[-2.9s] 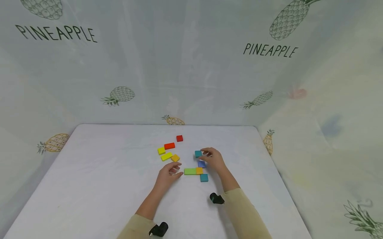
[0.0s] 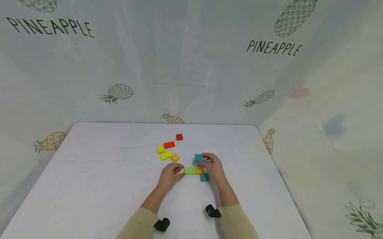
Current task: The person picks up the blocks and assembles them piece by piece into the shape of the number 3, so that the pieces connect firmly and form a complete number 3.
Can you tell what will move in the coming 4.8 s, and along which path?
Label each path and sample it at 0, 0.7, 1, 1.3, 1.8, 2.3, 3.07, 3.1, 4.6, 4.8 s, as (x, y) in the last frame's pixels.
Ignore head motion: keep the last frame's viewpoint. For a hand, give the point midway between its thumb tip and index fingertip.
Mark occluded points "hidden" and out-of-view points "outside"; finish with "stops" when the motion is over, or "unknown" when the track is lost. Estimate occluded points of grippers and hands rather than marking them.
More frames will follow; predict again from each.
left hand: (185, 174) (185, 173) (185, 173) (185, 173) (185, 173) (185, 173) (185, 173) (185, 173) (170, 172) (166, 173)
right hand: (201, 160) (208, 159) (206, 157) (204, 155) (203, 155) (202, 156) (203, 157) (203, 157) (176, 160) (174, 160)

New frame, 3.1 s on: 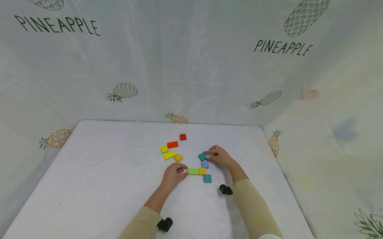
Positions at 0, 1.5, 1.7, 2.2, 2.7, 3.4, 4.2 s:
orange square block: (178, 157) (178, 157) (178, 158) (178, 158) (182, 157) (194, 167) (206, 180)
left hand: (189, 173) (174, 173) (169, 173) (165, 172) (167, 171) (183, 171) (189, 172)
right hand: (206, 158) (180, 160) (178, 160) (177, 160) (180, 159) (194, 170) (206, 183)

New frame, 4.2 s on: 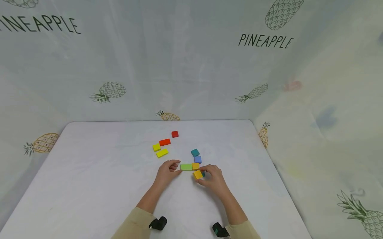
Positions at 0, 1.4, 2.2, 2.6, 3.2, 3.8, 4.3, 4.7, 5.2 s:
orange square block: (198, 175) (201, 184) stops
left hand: (182, 169) (182, 171) (181, 169) (181, 169) (181, 169) (177, 167) (160, 159) stops
right hand: (198, 178) (200, 187) stops

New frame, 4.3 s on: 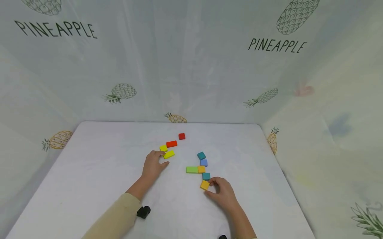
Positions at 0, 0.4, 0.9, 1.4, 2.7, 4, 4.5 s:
long yellow block: (169, 155) (169, 155) (169, 154) (169, 156) (188, 177) (193, 188) (194, 188)
left hand: (167, 160) (165, 159) (166, 158) (166, 160) (186, 182) (191, 192) (191, 193)

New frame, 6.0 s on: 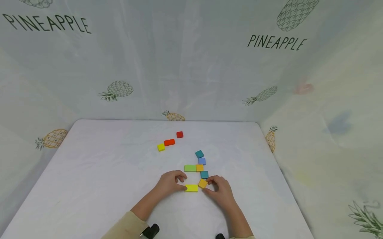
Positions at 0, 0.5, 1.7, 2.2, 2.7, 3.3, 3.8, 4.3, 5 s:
red square block: (180, 135) (180, 135) (181, 135) (181, 136) (183, 141) (186, 156) (185, 170) (180, 182) (179, 187)
left hand: (188, 186) (183, 158) (184, 138) (184, 139) (186, 144) (190, 160) (190, 174) (185, 187) (184, 193)

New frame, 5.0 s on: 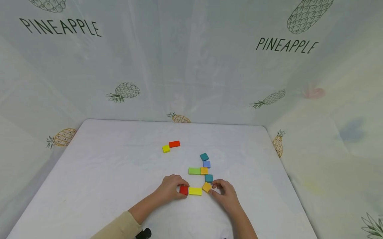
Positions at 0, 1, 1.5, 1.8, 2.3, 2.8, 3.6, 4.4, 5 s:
left hand: (189, 196) (189, 195) (189, 196) (190, 196) (190, 196) (190, 197) (177, 178) (156, 163) (150, 167)

